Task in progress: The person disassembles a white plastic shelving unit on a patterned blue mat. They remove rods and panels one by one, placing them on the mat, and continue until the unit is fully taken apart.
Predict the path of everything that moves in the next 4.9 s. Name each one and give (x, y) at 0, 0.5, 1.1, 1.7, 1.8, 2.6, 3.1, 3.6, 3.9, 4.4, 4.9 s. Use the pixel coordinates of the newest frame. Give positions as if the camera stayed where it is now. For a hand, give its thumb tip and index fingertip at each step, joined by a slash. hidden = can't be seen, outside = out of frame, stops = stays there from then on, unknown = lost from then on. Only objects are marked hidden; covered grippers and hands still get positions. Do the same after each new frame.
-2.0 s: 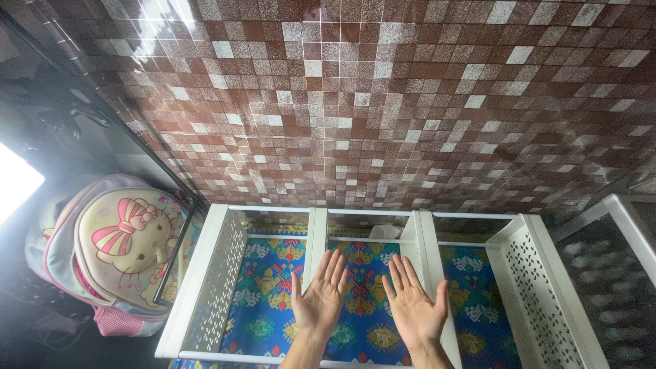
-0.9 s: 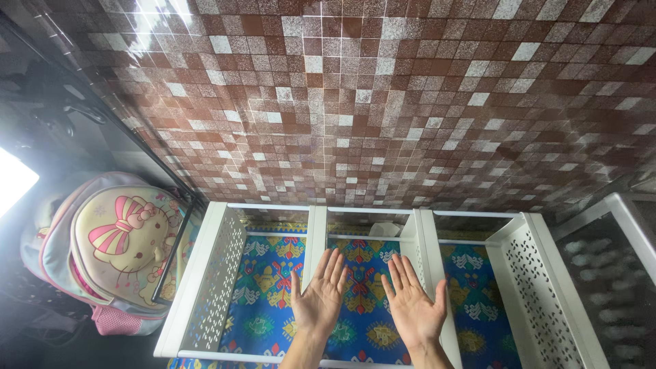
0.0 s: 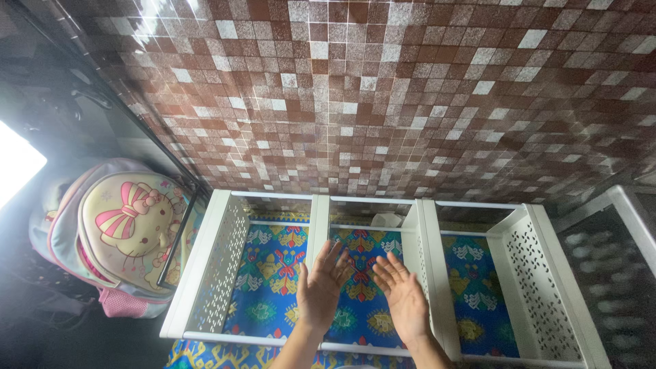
white two-tray shelf section: (482, 282) (482, 282) (477, 291) (479, 292) (476, 294) (470, 293) (468, 283) (474, 280) (470, 282) (477, 287) (477, 290)
left hand: (302, 262)/(329, 242) (323, 298)/(298, 271) (323, 300)/(301, 292) (321, 347)/(300, 335) (321, 362)/(295, 343) (307, 365)/(285, 347) (331, 215)/(318, 195) (324, 219)/(325, 203) (322, 217)/(320, 199) (330, 322)/(331, 291) (346, 362)/(354, 353)
right hand: (412, 269)/(385, 253) (332, 349)/(337, 346) (325, 352)/(329, 348) (330, 358)/(334, 355) (331, 361)/(331, 359) (323, 368)/(326, 359) (340, 202)/(339, 195) (332, 212)/(328, 201) (330, 207)/(330, 199) (480, 254)/(508, 235) outside/(465, 358)

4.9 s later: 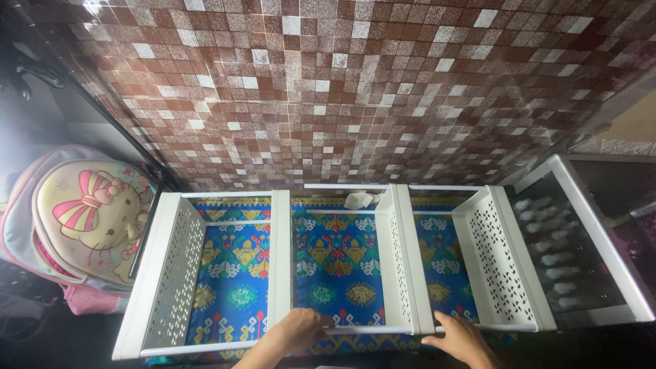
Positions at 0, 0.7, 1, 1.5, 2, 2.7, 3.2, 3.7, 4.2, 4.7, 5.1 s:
white two-tray shelf section: (443, 258) (461, 255) (468, 253) (440, 240) (378, 235) (388, 230) (399, 243) (382, 249) stops
white rod: hidden (355, 310) (361, 307) (340, 276) (347, 269) (520, 254) (592, 285) (532, 296) (526, 295) (521, 295) (525, 301)
black caster wheel: hidden hidden hidden hidden hidden hidden hidden (315, 325) (324, 321) (323, 313) hidden
left hand: (323, 337)/(330, 327) (333, 299)/(338, 290) (344, 290)/(347, 271) (371, 315)/(341, 280) (349, 301)/(349, 270) (416, 303)/(408, 265) (393, 332)/(397, 313) (390, 328)/(394, 309) (398, 320)/(402, 294) (336, 325)/(324, 314) (340, 330)/(322, 323)
right hand: (425, 339)/(433, 321) (429, 318)/(449, 317) (438, 312)/(457, 308) (488, 308)/(496, 304) (421, 293)/(420, 288) (535, 287)/(510, 285) (538, 301)/(524, 280) (470, 294)/(462, 281) (493, 303)/(502, 310) (350, 325)/(340, 291) (346, 328)/(336, 299)

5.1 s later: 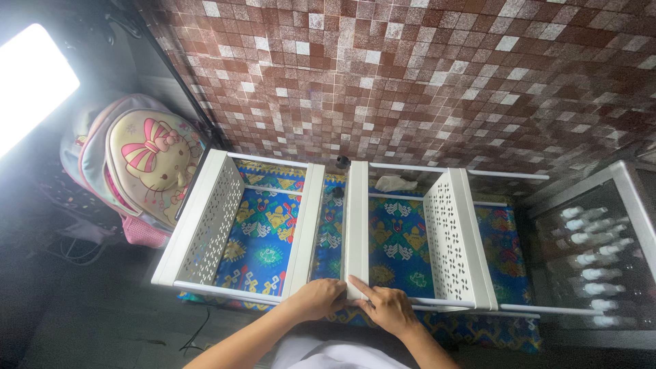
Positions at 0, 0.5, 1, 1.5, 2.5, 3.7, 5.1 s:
white rod: (551, 310) (552, 312) (556, 305) (554, 319) hidden hidden (560, 320)
black caster wheel: hidden hidden hidden (361, 271) hidden hidden (394, 211)
black caster wheel: (343, 162) (344, 162) (344, 163) (344, 167) (343, 160) (350, 163) (407, 217)
left hand: (352, 304)/(336, 295) (351, 303)/(335, 296) (343, 305)/(345, 296) (356, 286)/(355, 264) (346, 171)/(350, 159) (349, 177)/(351, 159) (339, 313)/(340, 300)
right hand: (358, 304)/(353, 275) (358, 304)/(351, 275) (360, 308)/(355, 278) (359, 298)/(370, 259) (382, 202)/(379, 190) (355, 171)/(359, 163) (363, 320)/(376, 283)

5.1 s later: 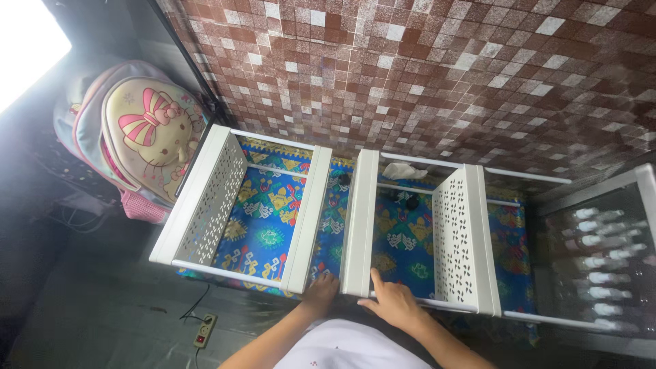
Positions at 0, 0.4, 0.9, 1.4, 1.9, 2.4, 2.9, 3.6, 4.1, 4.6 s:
white two-tray shelf section: (410, 232) (410, 235) (410, 235) (411, 236) (411, 236) (438, 226) (491, 203) (508, 234) (500, 224) (501, 226)
white rod: (559, 321) (565, 320) (563, 323) (564, 325) (566, 326) (577, 336) hidden hidden hidden hidden
black caster wheel: (344, 179) (345, 185) (342, 185) hidden hidden hidden (421, 26) (638, 19) (630, 86) (643, 88)
black caster wheel: hidden hidden hidden hidden hidden (331, 296) (376, 297) (545, 316) outside outside
left hand: (334, 294)/(336, 282) (333, 294)/(336, 288) (332, 295)/(333, 287) (342, 304)/(335, 293) (337, 304)/(335, 297) (345, 307)/(337, 286) (401, 315)/(398, 280) (426, 344)/(431, 321) (443, 313)/(440, 301) (438, 308)/(442, 296)
right hand: (358, 305)/(374, 270) (358, 299)/(370, 273) (359, 300)/(370, 274) (360, 304)/(371, 278) (361, 304)/(373, 279) (411, 306)/(425, 286) (557, 337)/(557, 329) outside (628, 345)/(595, 329) outside

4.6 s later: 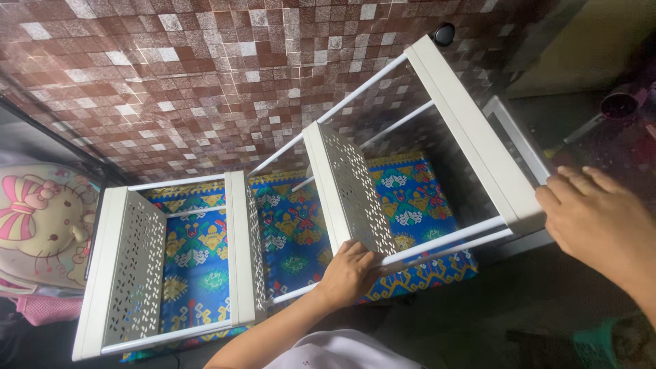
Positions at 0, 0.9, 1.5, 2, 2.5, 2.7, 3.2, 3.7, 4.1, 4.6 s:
white two-tray shelf section: (405, 179) (395, 178) (373, 164) (348, 172) (336, 170) (327, 172) (327, 172) (327, 172) (327, 172) (335, 180)
black caster wheel: (443, 35) (427, 22) (318, 8) outside (221, 19) (225, 19) (224, 23) hidden hidden hidden
left hand: (383, 271)/(381, 259) (374, 280)/(371, 270) (326, 273)/(320, 265) (299, 290)/(298, 283) (282, 294)/(294, 286) (208, 171)/(197, 147) (230, 46)/(224, 30) (228, 85)/(217, 61) (253, 252)/(260, 230) (284, 303)/(290, 266)
right hand: (549, 209)/(550, 192) (562, 210)/(559, 194) (448, 211)/(439, 224) (442, 158)/(437, 157) (257, 37)/outside (217, 38)/(234, 9) (213, 26)/(228, 7) unknown

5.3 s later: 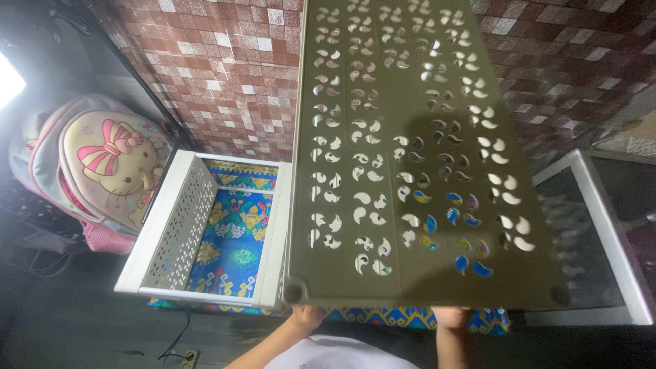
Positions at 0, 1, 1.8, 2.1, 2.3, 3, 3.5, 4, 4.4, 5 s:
white two-tray shelf section: (405, 179) (381, 215) (362, 220) (362, 220) (357, 219) (354, 220) (359, 219) stops
white rod: hidden (502, 305) (475, 282) (491, 293) (489, 298) (506, 275) (455, 214) (473, 183) hidden hidden
left hand: (323, 293)/(328, 281) (378, 292)/(388, 297) outside (387, 367)/(423, 348) (387, 291)/(383, 271) (373, 289)/(364, 285) (374, 289)/(364, 287) (375, 289)/(366, 287) (378, 289)/(368, 288) (382, 290)/(374, 287)
right hand: (477, 309)/(445, 299) (387, 284)/(404, 286) (422, 259)/(423, 249) (445, 290)/(447, 291) (430, 302)/(428, 297) (458, 265)/(458, 263) (444, 238)/(448, 239) (442, 194)/(444, 188) (423, 165)/(421, 164) (421, 167)/(419, 167)

